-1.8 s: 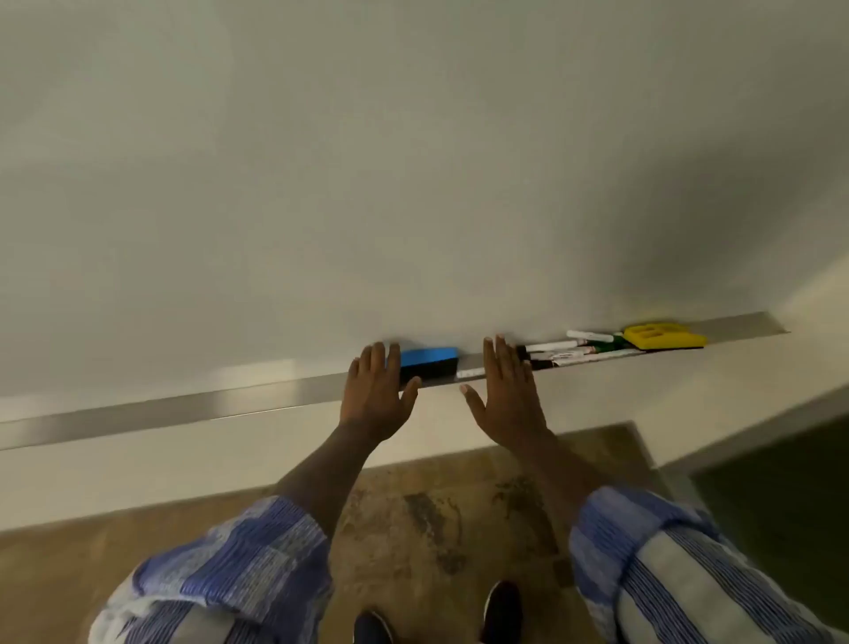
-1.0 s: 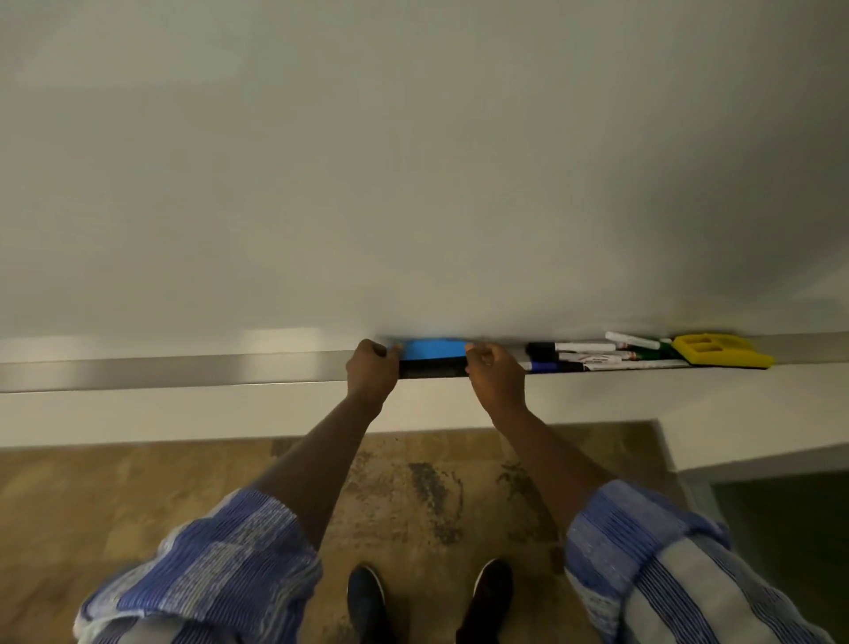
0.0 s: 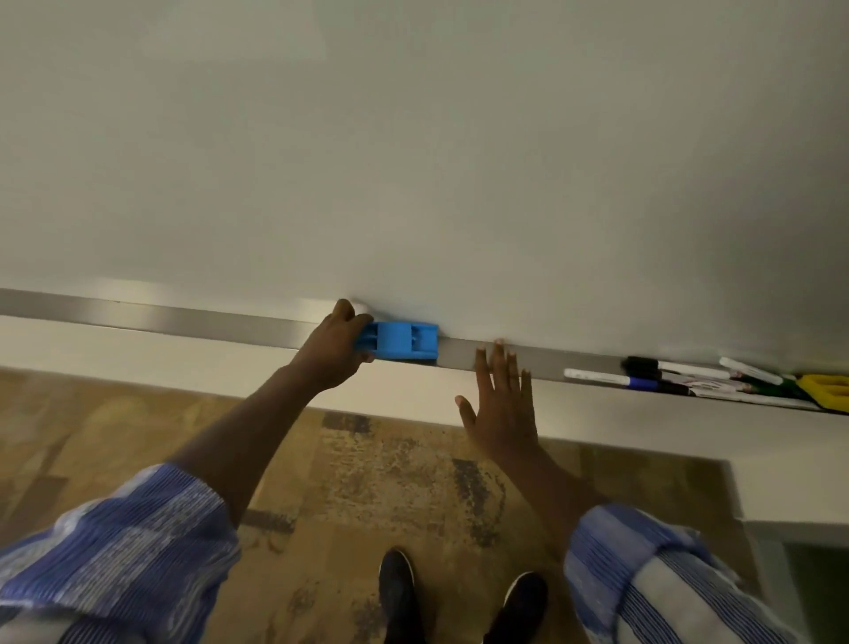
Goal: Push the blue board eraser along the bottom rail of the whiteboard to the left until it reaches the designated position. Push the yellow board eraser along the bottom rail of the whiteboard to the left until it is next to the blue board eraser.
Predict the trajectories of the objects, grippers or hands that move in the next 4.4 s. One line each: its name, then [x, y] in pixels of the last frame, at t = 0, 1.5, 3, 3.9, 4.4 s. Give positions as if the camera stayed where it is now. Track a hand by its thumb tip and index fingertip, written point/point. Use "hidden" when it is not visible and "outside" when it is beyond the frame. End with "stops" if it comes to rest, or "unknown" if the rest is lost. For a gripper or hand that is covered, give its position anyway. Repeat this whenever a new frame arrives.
blue board eraser: [397, 340] [267, 328] stops
yellow board eraser: [830, 392] [830, 392] [830, 392] [842, 392] outside
left hand: [371, 354]/[368, 318] [311, 378]/[289, 328] [585, 425]/[579, 364] [622, 438]/[611, 376] [619, 437]/[610, 375]
right hand: [460, 397]/[486, 350] [442, 399]/[466, 357] [651, 402]/[668, 365] [835, 422]/[845, 380] outside

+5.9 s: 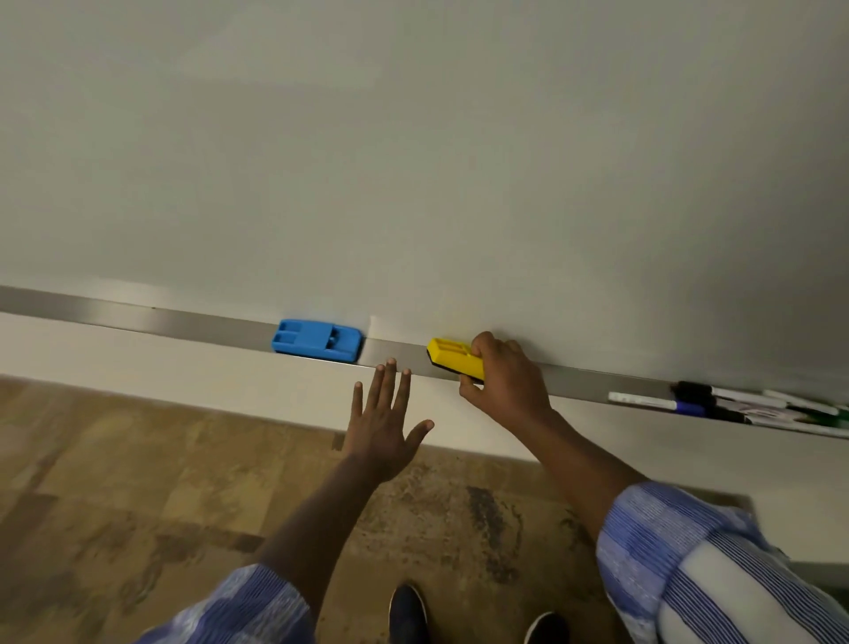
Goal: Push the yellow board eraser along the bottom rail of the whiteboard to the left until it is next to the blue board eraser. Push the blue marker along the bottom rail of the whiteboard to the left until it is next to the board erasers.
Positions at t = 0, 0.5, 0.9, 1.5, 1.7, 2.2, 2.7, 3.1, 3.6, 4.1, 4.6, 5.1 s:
yellow board eraser: [467, 360] [447, 359] [450, 361] [412, 355] [402, 353] [390, 353] stops
white marker with blue cap: [657, 402] [657, 402] [657, 402] [657, 402] [657, 402] [657, 402] [638, 400] [642, 402] [673, 393] [598, 372] [502, 371] [484, 379]
left hand: [431, 416]/[404, 368] [410, 413]/[388, 366] [477, 415]/[466, 361] [439, 408]/[430, 357] [431, 406]/[421, 355] [464, 403]/[448, 357] [621, 409]/[619, 389] [635, 400]/[633, 396] [664, 416]/[666, 416] [602, 354]/[604, 353] [479, 363]/[486, 359] [452, 379]/[461, 377]
right hand: [465, 380]/[480, 355] [444, 380]/[453, 359] [482, 415]/[519, 377] [483, 424]/[518, 377] [484, 424]/[519, 377] [504, 419]/[529, 379] [673, 422]/[673, 421] [692, 421]/[686, 420] [690, 400]/[679, 401] [625, 374]/[613, 367] [537, 377]/[526, 370] [530, 381]/[514, 375]

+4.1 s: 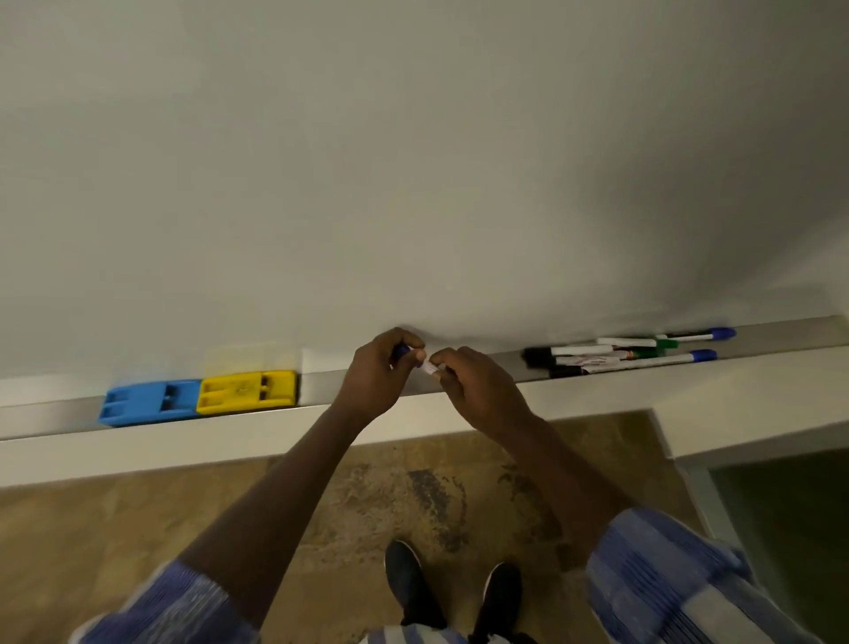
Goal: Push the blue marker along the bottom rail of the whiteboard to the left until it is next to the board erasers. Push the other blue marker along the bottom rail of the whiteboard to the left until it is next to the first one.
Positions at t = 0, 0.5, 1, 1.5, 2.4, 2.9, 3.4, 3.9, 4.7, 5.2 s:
white marker with blue cap: [427, 365] [340, 384] [331, 394] [332, 393] [326, 397] stops
white marker with blue cap: [678, 359] [678, 359] [678, 359] [678, 359] [678, 359] [660, 358] [675, 349] [620, 318] [421, 360] [351, 379]
left hand: [417, 353]/[420, 350] [314, 386]/[321, 379] [299, 405]/[311, 399] [324, 401]/[320, 396] [513, 418]/[496, 367] [529, 414]/[500, 366] [593, 392]/[564, 345] [618, 330]/[614, 313] [395, 360]/[389, 349] [311, 392]/[310, 382]
right hand: [439, 368]/[435, 360] [374, 384]/[365, 379] [373, 388]/[359, 384] [383, 389]/[374, 375] [641, 364]/[644, 347] [688, 363]/[680, 350] [696, 347]/[694, 333] [624, 319]/[633, 289] [460, 361]/[454, 355] [384, 381]/[378, 371]

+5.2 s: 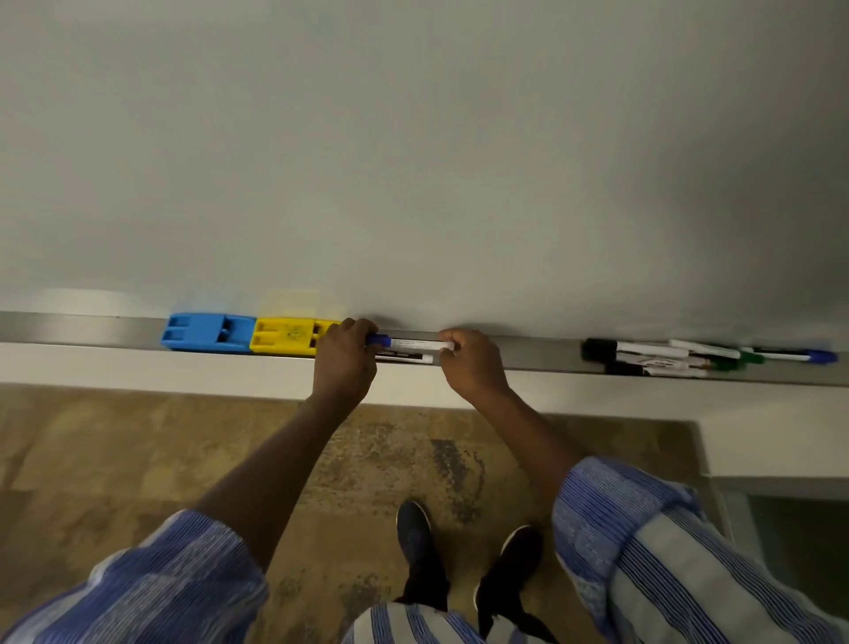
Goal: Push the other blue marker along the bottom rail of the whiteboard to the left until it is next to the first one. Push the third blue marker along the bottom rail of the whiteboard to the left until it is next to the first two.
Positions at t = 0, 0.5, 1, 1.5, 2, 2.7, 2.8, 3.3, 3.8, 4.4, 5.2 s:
white marker with blue cap: [410, 343] [394, 347] [382, 343] stops
white marker with blue cap: [789, 356] [789, 356] [789, 356] [789, 356] [789, 356] [796, 357] [794, 356] [794, 365] [774, 333] [594, 348] [415, 329]
left hand: [371, 348]/[371, 339] [344, 351]/[352, 346] [412, 362]/[401, 347] [575, 414]/[577, 352] [572, 444]/[573, 368] [576, 450]/[577, 369] [584, 447]/[577, 369] [593, 444]/[579, 369] [708, 383]/[677, 333] [576, 354]/[579, 346] [379, 319]/[379, 313]
right hand: [445, 350]/[440, 339] [430, 353]/[424, 343] [451, 353]/[449, 341] [616, 367]/[616, 356] [700, 388]/[703, 374] [761, 372]/[761, 356] [784, 378]/[780, 360] [808, 373]/[807, 368] [776, 330]/[781, 333] [644, 325]/[632, 324] [454, 332]/[457, 331]

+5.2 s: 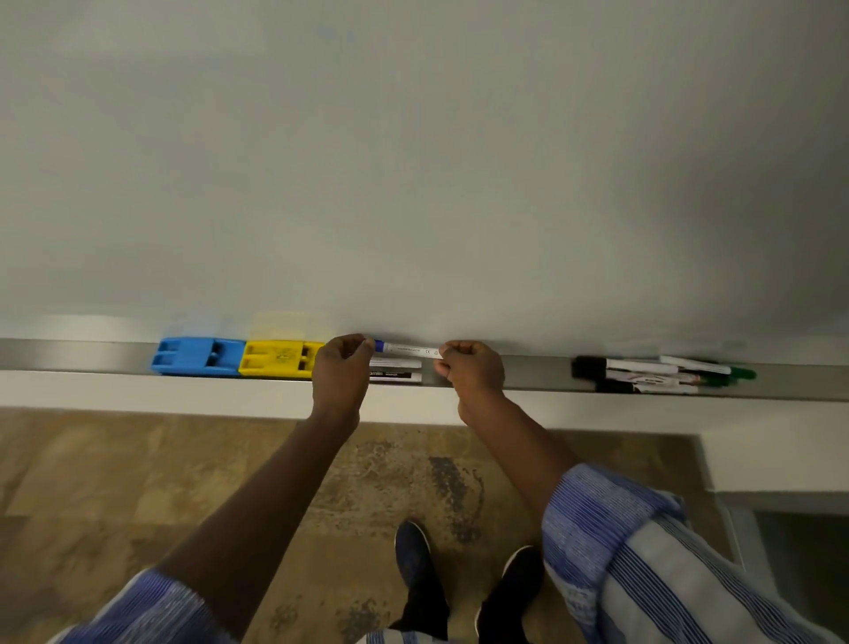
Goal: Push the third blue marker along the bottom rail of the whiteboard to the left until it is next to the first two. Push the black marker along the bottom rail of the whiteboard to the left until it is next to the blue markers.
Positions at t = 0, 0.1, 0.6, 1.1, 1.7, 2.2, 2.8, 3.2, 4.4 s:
white marker with blue cap: [403, 349] [395, 351] [382, 354] [386, 353] [376, 355] stops
black-capped marker with patterned label: [620, 374] [620, 374] [620, 374] [620, 374] [620, 374] [620, 374] [620, 374] [624, 375] [595, 364]
left hand: [366, 340]/[367, 334] [363, 343]/[356, 338] [369, 350]/[346, 340] [395, 373]/[365, 355] [392, 394]/[354, 365] [411, 396]/[377, 361] [569, 394]/[563, 368] [584, 385]/[587, 376] [542, 364]/[550, 363]
right hand: [442, 352]/[444, 350] [437, 353]/[435, 350] [423, 364]/[415, 352] [431, 364]/[427, 352] [421, 366]/[418, 354] [433, 362]/[432, 351] [640, 384]/[645, 375] [673, 388]/[678, 372] [641, 368]/[636, 356]

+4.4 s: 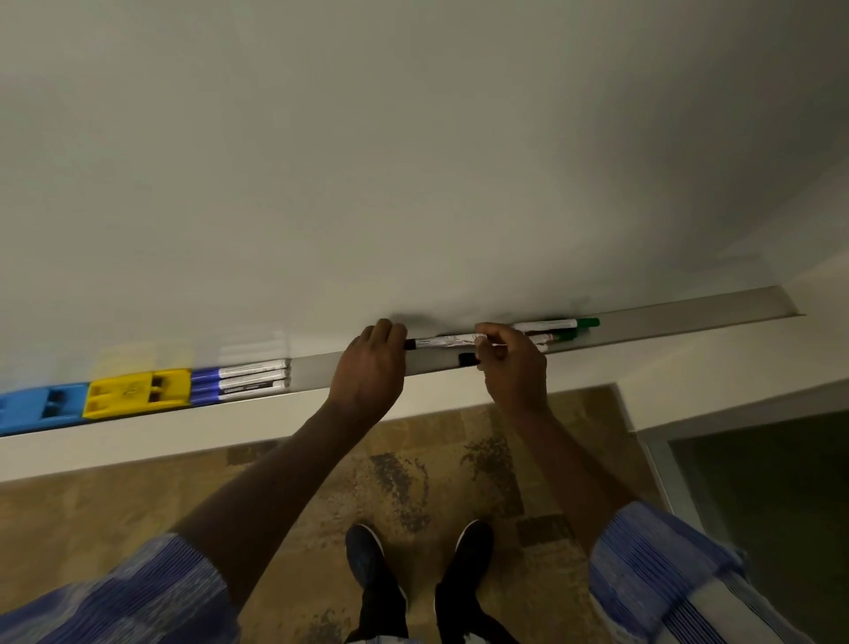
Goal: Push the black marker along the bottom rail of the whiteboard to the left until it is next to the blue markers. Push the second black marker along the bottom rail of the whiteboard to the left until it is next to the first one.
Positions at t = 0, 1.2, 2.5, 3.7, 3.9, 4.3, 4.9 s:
black-capped marker with patterned label: [442, 341] [309, 365] [317, 380] stops
white marker with black cap: [499, 353] [499, 353] [499, 353] [468, 359] [441, 359] [378, 349] [331, 359]
left hand: [391, 351]/[396, 349] [282, 386]/[289, 369] [405, 430]/[388, 366] [415, 414]/[394, 356] [407, 390]/[393, 348] [340, 343]/[339, 337] [300, 374]/[302, 363]
right hand: [483, 337]/[480, 326] [361, 357]/[362, 348] [484, 382]/[481, 354] [449, 371]/[442, 359] [418, 365]/[415, 356] [363, 352]/[360, 331] [367, 361]/[361, 347]

